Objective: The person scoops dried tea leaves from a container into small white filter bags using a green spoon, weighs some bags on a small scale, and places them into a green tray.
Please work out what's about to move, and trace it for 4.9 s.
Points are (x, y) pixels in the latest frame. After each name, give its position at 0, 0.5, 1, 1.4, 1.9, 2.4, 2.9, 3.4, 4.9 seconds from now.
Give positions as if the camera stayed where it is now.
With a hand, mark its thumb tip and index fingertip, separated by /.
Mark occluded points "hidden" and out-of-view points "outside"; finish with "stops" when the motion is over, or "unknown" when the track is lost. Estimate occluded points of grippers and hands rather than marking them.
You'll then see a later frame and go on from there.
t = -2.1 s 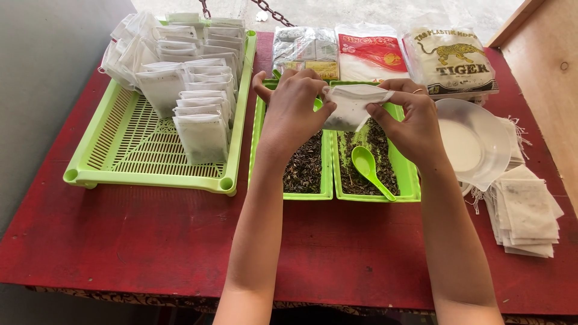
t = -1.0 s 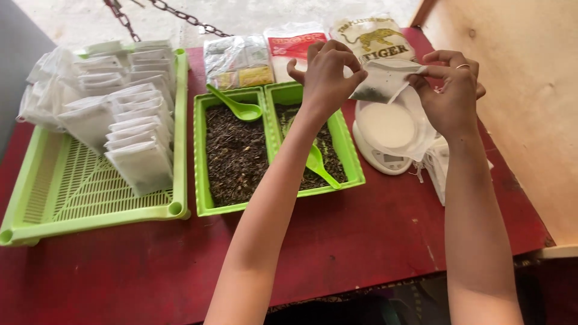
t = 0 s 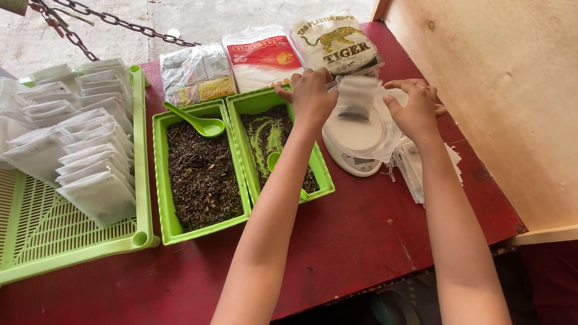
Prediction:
white filter bag with tea: (356, 98) (356, 98) (361, 97) (362, 100) (358, 81) (213, 87) (2, 151) (62, 172) (53, 165)
left hand: (334, 91)/(331, 85) (332, 92)/(328, 89) (346, 85)/(338, 80) (346, 82)/(345, 79) (339, 66)/(338, 69) (182, 75)/(182, 75) outside (19, 176)/(19, 176) (298, 80)/(294, 77)
right hand: (384, 101)/(384, 89) (394, 104)/(392, 94) (383, 97)/(386, 82) (382, 90)/(382, 85) (383, 72)/(384, 65) (232, 66)/(230, 61) (20, 121)/(14, 116) (53, 157)/(57, 149) (323, 71)/(320, 68)

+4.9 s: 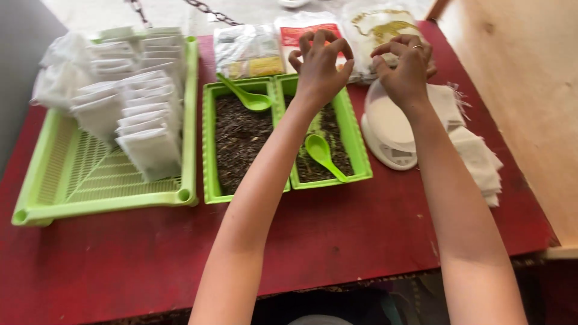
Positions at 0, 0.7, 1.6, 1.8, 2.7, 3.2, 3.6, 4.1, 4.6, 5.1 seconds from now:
white drawstring filter bag: (444, 105) (449, 121) (456, 82) (459, 65) (240, 67) (266, 95) (267, 104) (266, 107) (271, 107) (275, 88)
left hand: (350, 64)/(348, 61) (456, 103)/(443, 102) (451, 101)/(433, 96) (452, 81)/(427, 78) (237, 55)/(240, 51) (264, 82)/(262, 82) (258, 99)/(259, 99) (272, 102)/(265, 95) (268, 101)/(264, 103) (273, 92)/(245, 81)
right hand: (376, 59)/(373, 56) (446, 113)/(453, 110) (470, 85)/(473, 86) (474, 63)/(472, 62) (260, 77)/(267, 72) (287, 71)/(287, 64) (293, 68)/(298, 23) (277, 100)/(282, 100) (278, 103)/(278, 99) (283, 83)/(297, 84)

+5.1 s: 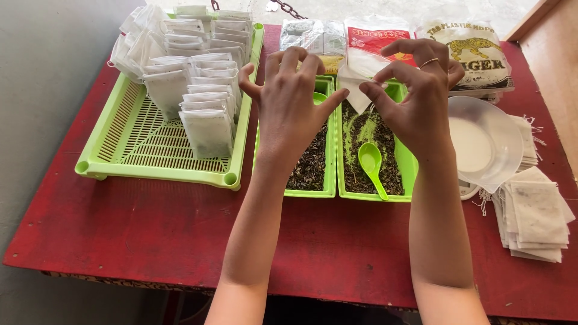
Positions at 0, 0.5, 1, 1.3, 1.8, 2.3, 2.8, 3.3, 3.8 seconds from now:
white drawstring filter bag: (356, 89) (349, 104) (346, 114) (350, 103) (352, 112) (344, 104) (347, 105) (346, 103) (344, 97)
left hand: (347, 93)/(321, 76) (338, 95)/(335, 95) (339, 97)/(338, 99) (334, 92)/(330, 92) (357, 104)/(340, 98) (335, 95)/(331, 96) (355, 100)/(335, 101) (335, 101)/(332, 99) (334, 100)/(334, 103)
right hand: (360, 86)/(375, 88) (369, 77)/(359, 84) (353, 99)/(349, 89) (367, 84)/(370, 83) (347, 99)/(350, 92) (348, 105)/(351, 85) (357, 95)/(358, 93) (360, 98)/(362, 96) (363, 103)/(359, 92)

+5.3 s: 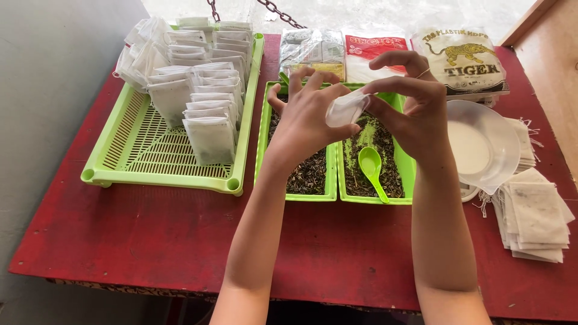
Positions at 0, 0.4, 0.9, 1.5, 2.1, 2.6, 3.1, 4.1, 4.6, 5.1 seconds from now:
white drawstring filter bag: (347, 108) (336, 97) (333, 91) (333, 92) (333, 92) (335, 94) (334, 97) stops
green plastic spoon: (372, 170) (372, 170) (370, 168) (366, 148) (367, 109) (364, 139) (389, 149) (376, 153) (384, 152) (390, 172)
left hand: (362, 132)/(352, 98) (321, 115)/(326, 101) (314, 115)/(318, 97) (311, 112)/(317, 99) (311, 113)/(318, 95) (313, 114)/(318, 99) (313, 116)/(318, 102) (311, 117)/(318, 104) stops
right hand: (360, 99)/(364, 92) (366, 110)/(369, 81) (366, 188)/(403, 194) (386, 136)/(396, 136) (381, 111)/(385, 105) (377, 134)/(380, 132) (402, 132)/(406, 136) (364, 138)/(370, 142) (378, 137)/(380, 134) (378, 148)/(388, 152)

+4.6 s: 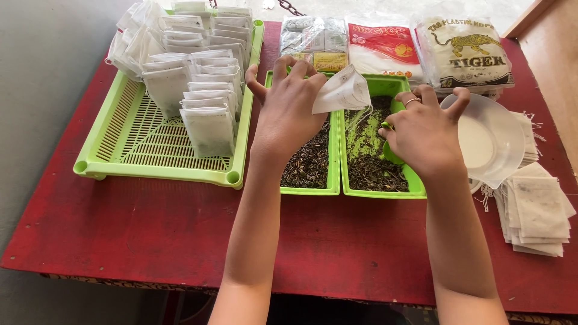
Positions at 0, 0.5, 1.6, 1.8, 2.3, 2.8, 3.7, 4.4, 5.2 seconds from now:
white drawstring filter bag: (341, 91) (342, 93) (342, 93) (344, 94) (346, 95) (345, 101) (346, 123) (351, 94) (338, 86)
green plastic spoon: (390, 146) (397, 167) (378, 134) (377, 135) (368, 157) (392, 134) (404, 107) (394, 85) (382, 163)
left hand: (316, 111)/(324, 96) (319, 112)/(326, 98) (315, 112)/(325, 99) (322, 111)/(326, 99) (323, 114)/(330, 99) (317, 120)/(325, 108) (307, 134)/(318, 136) (350, 117)/(339, 102) (325, 108)/(320, 95)
right hand: (384, 131)/(385, 127) (384, 142)/(393, 147) (379, 111)/(389, 112) (378, 116)/(388, 113) (369, 137)/(384, 147) (403, 112)/(413, 126) (442, 78)/(436, 101) (426, 102)/(417, 87) (390, 133)/(407, 137)

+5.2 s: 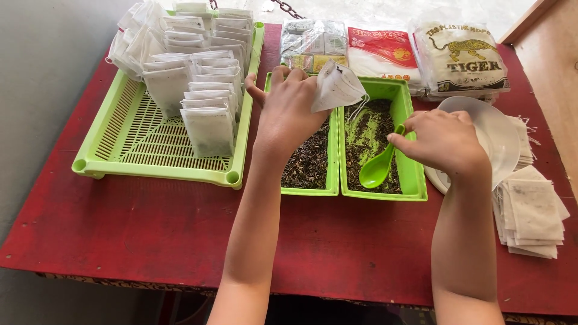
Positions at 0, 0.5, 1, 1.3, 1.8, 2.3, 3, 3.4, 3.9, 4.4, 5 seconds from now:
white drawstring filter bag: (338, 88) (340, 90) (361, 94) (373, 89) (378, 71) (374, 75) (370, 67) (381, 86) (387, 82) (380, 86) (374, 101)
green plastic spoon: (380, 164) (385, 177) stops
left hand: (325, 109)/(320, 96) (325, 107)/(321, 99) (363, 117)/(348, 105) (359, 126)/(348, 101) (358, 114)/(351, 107) (360, 115)/(352, 103) (346, 112)/(343, 104) (360, 109)/(355, 102) (366, 126)/(355, 106) (368, 129)/(355, 125) (362, 119)/(353, 115)
right hand: (389, 135)/(405, 139) (417, 151)/(441, 175) (363, 109)/(369, 102) (390, 92)/(398, 85) (366, 104)/(371, 95) (366, 108)/(368, 99) (369, 117)/(371, 104) (367, 105)/(370, 101) (367, 109)/(370, 98) (356, 113)/(370, 112) (385, 98)/(391, 93)

